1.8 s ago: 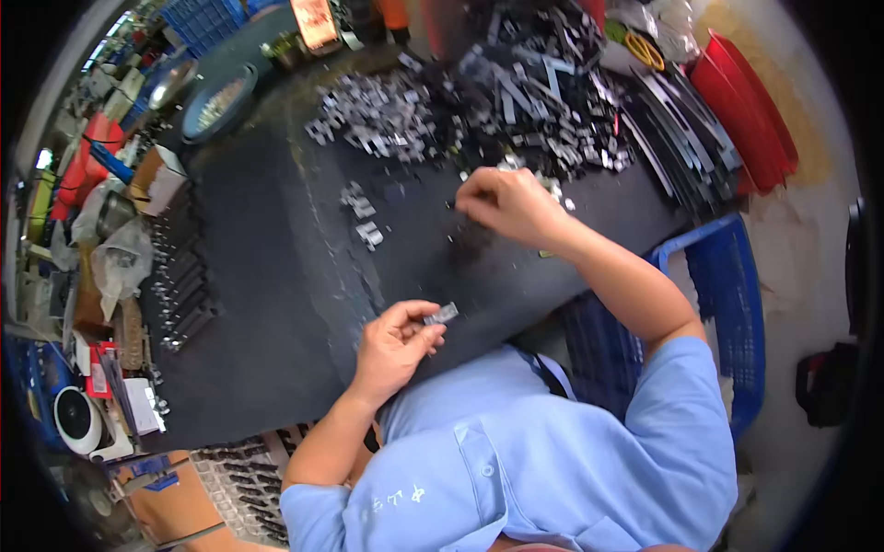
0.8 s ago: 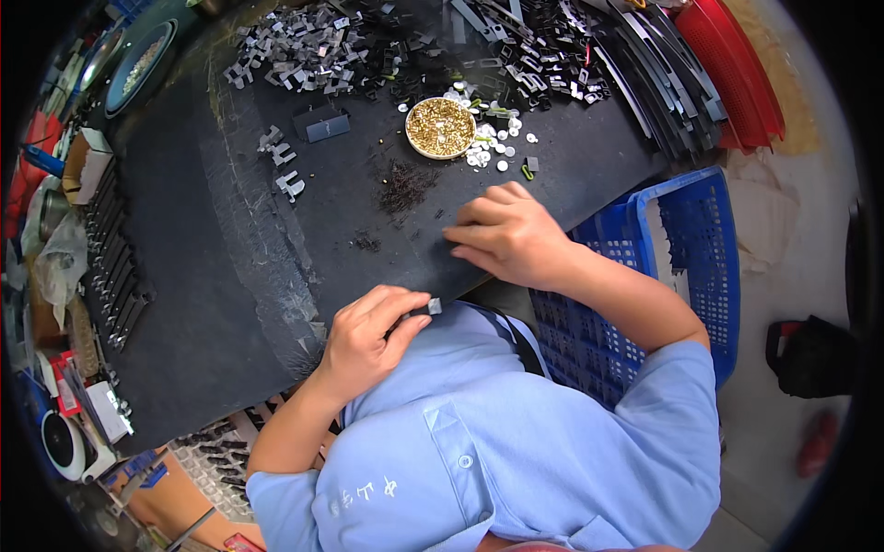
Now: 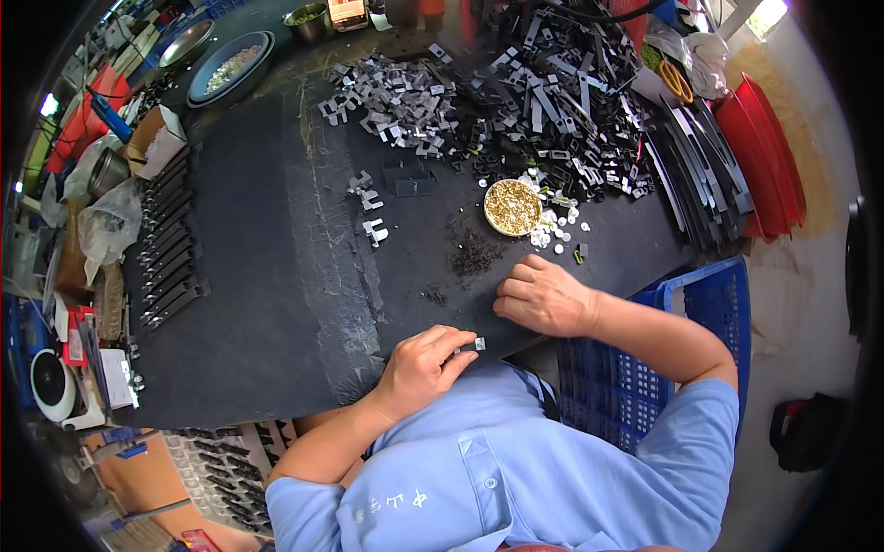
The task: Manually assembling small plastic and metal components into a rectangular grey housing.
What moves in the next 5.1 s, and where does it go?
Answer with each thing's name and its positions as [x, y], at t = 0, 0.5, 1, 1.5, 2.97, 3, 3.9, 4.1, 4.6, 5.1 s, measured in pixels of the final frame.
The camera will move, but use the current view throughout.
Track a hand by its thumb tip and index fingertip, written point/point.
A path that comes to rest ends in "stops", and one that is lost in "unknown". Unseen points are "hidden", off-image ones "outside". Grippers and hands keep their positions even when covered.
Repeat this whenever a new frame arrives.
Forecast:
small grey metal U-bracket: [475, 345] [472, 343] [469, 341] [466, 339] [473, 301] [474, 301] [472, 281] [472, 280] [487, 316] [488, 308]
small dark plastic block: [467, 346] hidden hidden hidden hidden hidden hidden hidden [482, 316] [483, 307]
left hand: [473, 357]/[469, 339] [473, 352]/[466, 345] [474, 350]/[467, 343] [469, 344]/[476, 323] [479, 311]/[477, 294] [481, 312]/[480, 294] [474, 287]/[474, 268] [471, 286]/[472, 271] [478, 331]/[475, 297] [473, 311]/[475, 273]
right hand: [510, 323]/[506, 315] [491, 341]/[494, 335] [490, 337]/[490, 332] [482, 351]/[488, 345] [506, 214]/[506, 210] [507, 215]/[506, 212] [495, 287]/[499, 273] [495, 288]/[500, 274] [501, 293]/[496, 288] [517, 313]/[483, 297]

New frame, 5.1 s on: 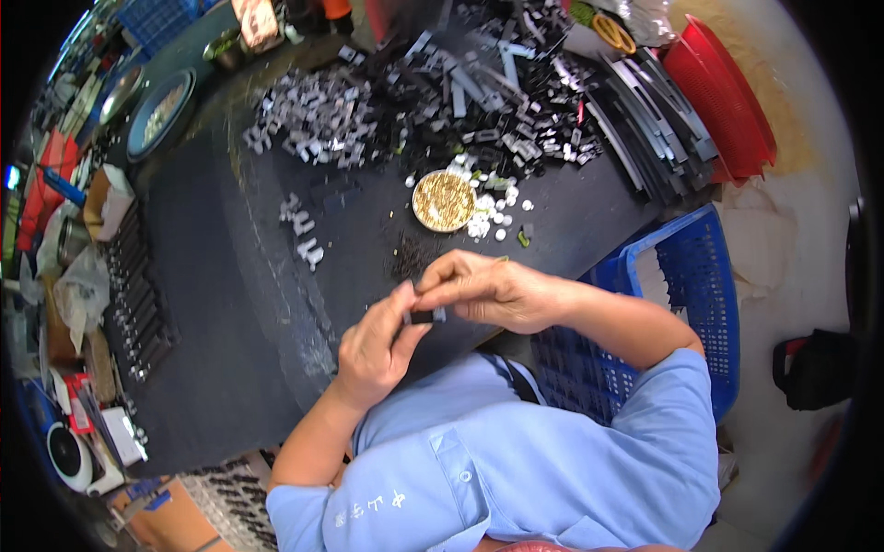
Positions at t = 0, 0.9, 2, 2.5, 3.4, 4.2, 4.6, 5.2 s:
small grey metal U-bracket: [427, 316] [436, 330] [401, 335] [408, 343] [493, 317] [420, 363] [369, 358] [370, 333]
flat grey metal strip with hole: hidden hidden [415, 327] [426, 332] [533, 318] [483, 346] [432, 330] [427, 299]
black plastic slider clip: hidden hidden hidden hidden hidden [515, 270] [502, 289] [485, 285]
left hand: [416, 320]/[406, 285] [417, 334]/[430, 316] [404, 342]/[403, 317] [414, 345]/[415, 324] [494, 327]/[495, 311] [432, 370]/[431, 351] [381, 362]/[376, 347] [381, 332]/[373, 317]
right hand: [457, 316]/[419, 307] [482, 123]/[490, 112] [437, 350]/[416, 316] [438, 346]/[430, 323] [505, 173]/[506, 162] [527, 281]/[520, 272] [520, 298]/[507, 292] [491, 292]/[478, 258]

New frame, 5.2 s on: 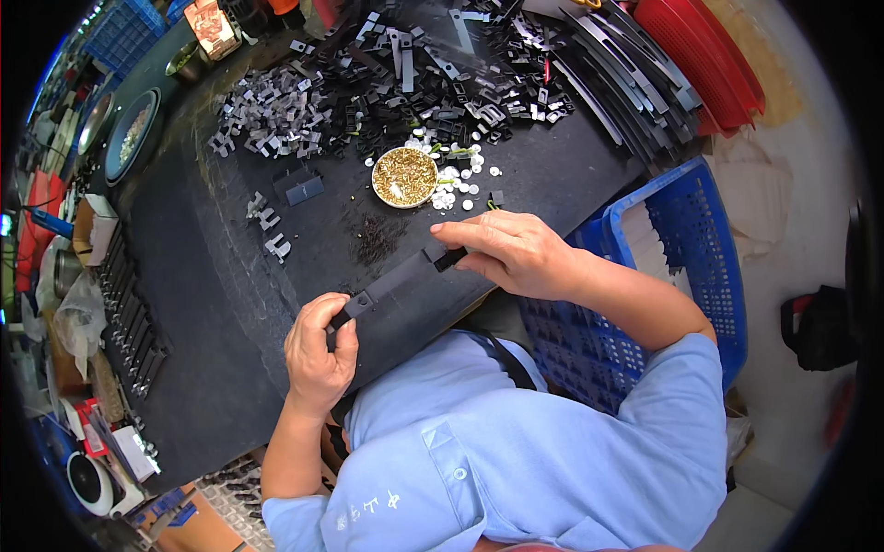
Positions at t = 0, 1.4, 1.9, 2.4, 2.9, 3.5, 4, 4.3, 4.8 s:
small grey metal U-bracket: [340, 319] [317, 345] [326, 356] [324, 355] [324, 355] [289, 338] [281, 353] [275, 361] [264, 360]
flat grey metal strip with hole: [395, 279] [378, 308] [355, 342] [354, 339] [352, 339] [314, 329] [306, 346] [301, 351] [296, 350]
long rectangular grey housing: hidden [478, 252] [438, 296] [427, 301] [421, 300] [401, 296] [397, 318] stops
left hand: [352, 317]/[340, 302] [325, 345]/[317, 329] [338, 360]/[329, 346] [334, 356]/[326, 343] [335, 358]/[327, 344] [306, 345]/[299, 326] [296, 359]/[295, 344] [295, 369]/[291, 349] [284, 368]/[281, 347]
right hand: [461, 265]/[436, 229] [534, 243]/[531, 232] [481, 239]/[479, 225] [470, 278]/[467, 268] [467, 294]/[446, 288] [478, 285]/[439, 266] [470, 320]/[431, 315] [469, 323]/[431, 317] [468, 327]/[429, 319]

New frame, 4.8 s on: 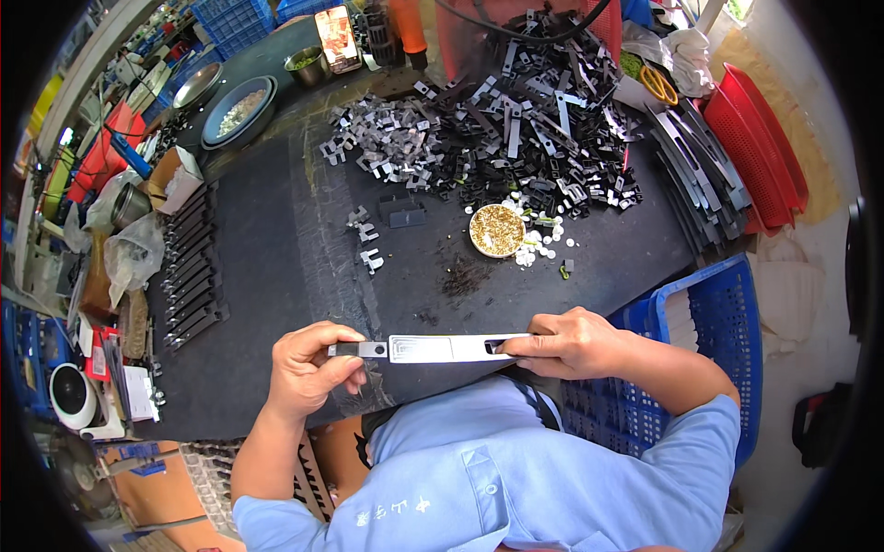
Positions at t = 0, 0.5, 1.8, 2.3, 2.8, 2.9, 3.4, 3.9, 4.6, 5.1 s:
small grey metal U-bracket: [343, 349] [352, 346] [375, 363] [349, 350] [344, 359] [329, 359] [345, 358] [351, 354] [398, 348] [460, 244]
flat grey metal strip with hole: [374, 349] [380, 346] [412, 357] [372, 348] [369, 360] [369, 361] [362, 357] hidden hidden hidden
long rectangular grey housing: [470, 348] [467, 345] [508, 339] [458, 337] [455, 351] [466, 353] [447, 355] [441, 353] [440, 345] [484, 244]
left hand: [360, 361]/[363, 342] [362, 356]/[365, 340] [385, 368]/[381, 354] [361, 360]/[359, 341] [356, 368]/[357, 352] [350, 368]/[348, 351] [358, 369]/[358, 348] [374, 366]/[375, 348] [368, 341]/[401, 305] [407, 231]/[408, 209]
right hand: [525, 367]/[497, 352] [519, 362]/[496, 346] [451, 371]/[419, 331] [526, 342]/[502, 312] [516, 368]/[483, 352] [521, 369]/[489, 355] [501, 371]/[484, 356] [498, 376]/[462, 350] [484, 381]/[498, 362] [511, 293]/[511, 280]

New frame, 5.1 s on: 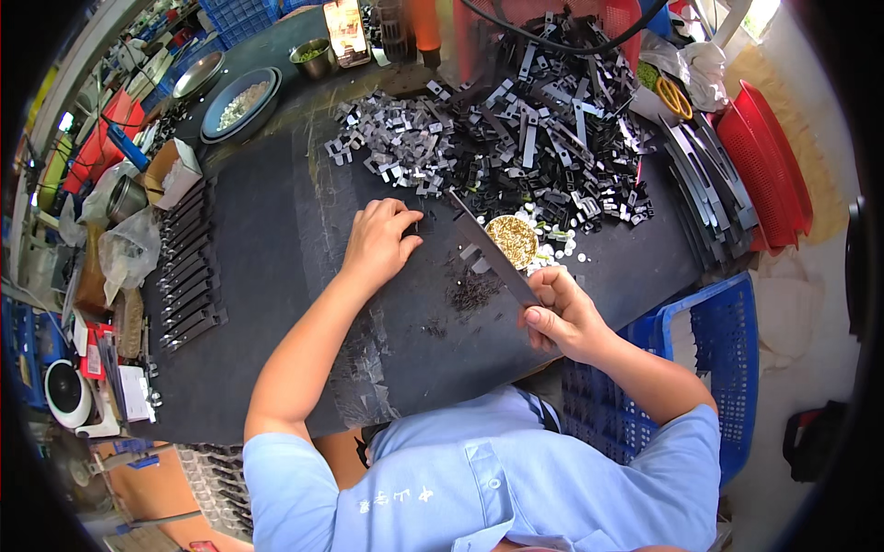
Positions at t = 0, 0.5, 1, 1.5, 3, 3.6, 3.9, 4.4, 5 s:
small grey metal U-bracket: [474, 258] [453, 298] [432, 340] [475, 287] [523, 290] [453, 331] [486, 322] [484, 338] [464, 339]
long rectangular grey housing: [499, 259] [496, 234] [457, 335] [497, 280] [534, 280] [476, 318] [505, 302] [500, 309] [499, 344]
black rectangular adhesive pad: hidden [418, 218] [438, 271] [465, 346] [462, 349] [468, 356] [471, 360] [472, 363] [424, 399]
left hand: [416, 238]/[417, 216] [407, 228]/[406, 216] [450, 356]/[450, 342] [462, 361]/[461, 316] [459, 359]/[461, 321] [460, 364]/[472, 335] [462, 365]/[465, 335] [461, 374]/[469, 339] [425, 419]/[425, 380]
right hand: [525, 312]/[523, 297] [488, 298]/[488, 250] [465, 348]/[475, 342] [481, 349]/[478, 339] [477, 349]/[470, 344] [484, 352]/[481, 341] [483, 371]/[478, 352] [483, 368]/[477, 351] [520, 380]/[520, 368]

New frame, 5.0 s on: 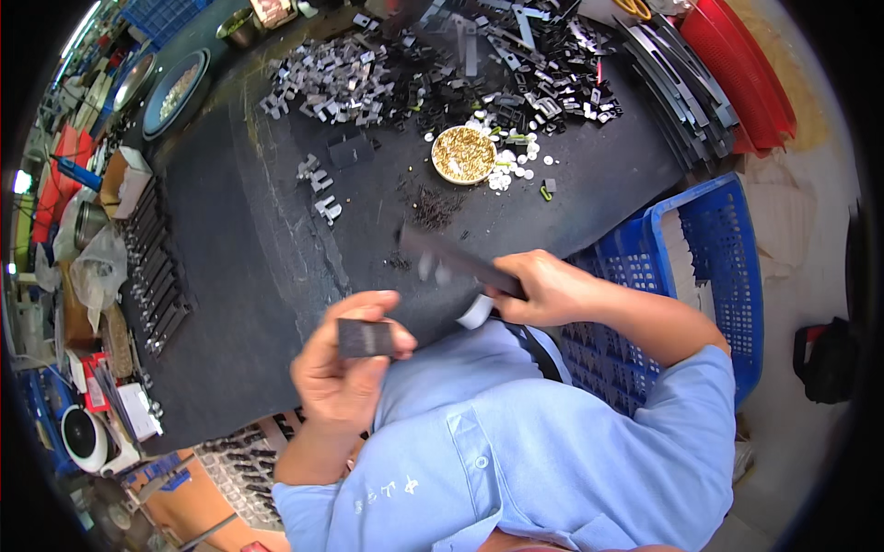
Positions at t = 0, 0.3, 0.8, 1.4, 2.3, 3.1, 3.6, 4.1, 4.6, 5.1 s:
long rectangular grey housing: [467, 265] [470, 300] [472, 287] [364, 362] [171, 341] stops
black rectangular adhesive pad: [365, 338] [430, 312] [437, 310] hidden hidden hidden hidden hidden hidden hidden
small grey metal U-bracket: [327, 208] [327, 208] [327, 208] [327, 208] [327, 208] [340, 276] [446, 315] [425, 331] [454, 310] [459, 301]
small dark plastic block: [550, 185] [550, 185] [550, 185] [550, 185] hidden hidden hidden [440, 327] [443, 312] [449, 300]
left hand: [388, 364]/[380, 318] [409, 333]/[412, 314] [425, 330]/[430, 310] [366, 345]/[361, 314] [160, 359]/[153, 334] [357, 294]/[348, 259] [457, 327]/[453, 301] [443, 343]/[429, 309] [453, 316]/[449, 298] [458, 307]/[453, 291]
right hand: [503, 304]/[501, 291] [517, 300]/[490, 254] [513, 300]/[486, 255] [439, 357]/[402, 297] [567, 192]/[551, 182] [560, 198]/[553, 189] [524, 267]/[517, 258] [469, 341]/[450, 326] [482, 298]/[464, 258] [465, 260]/[456, 244]

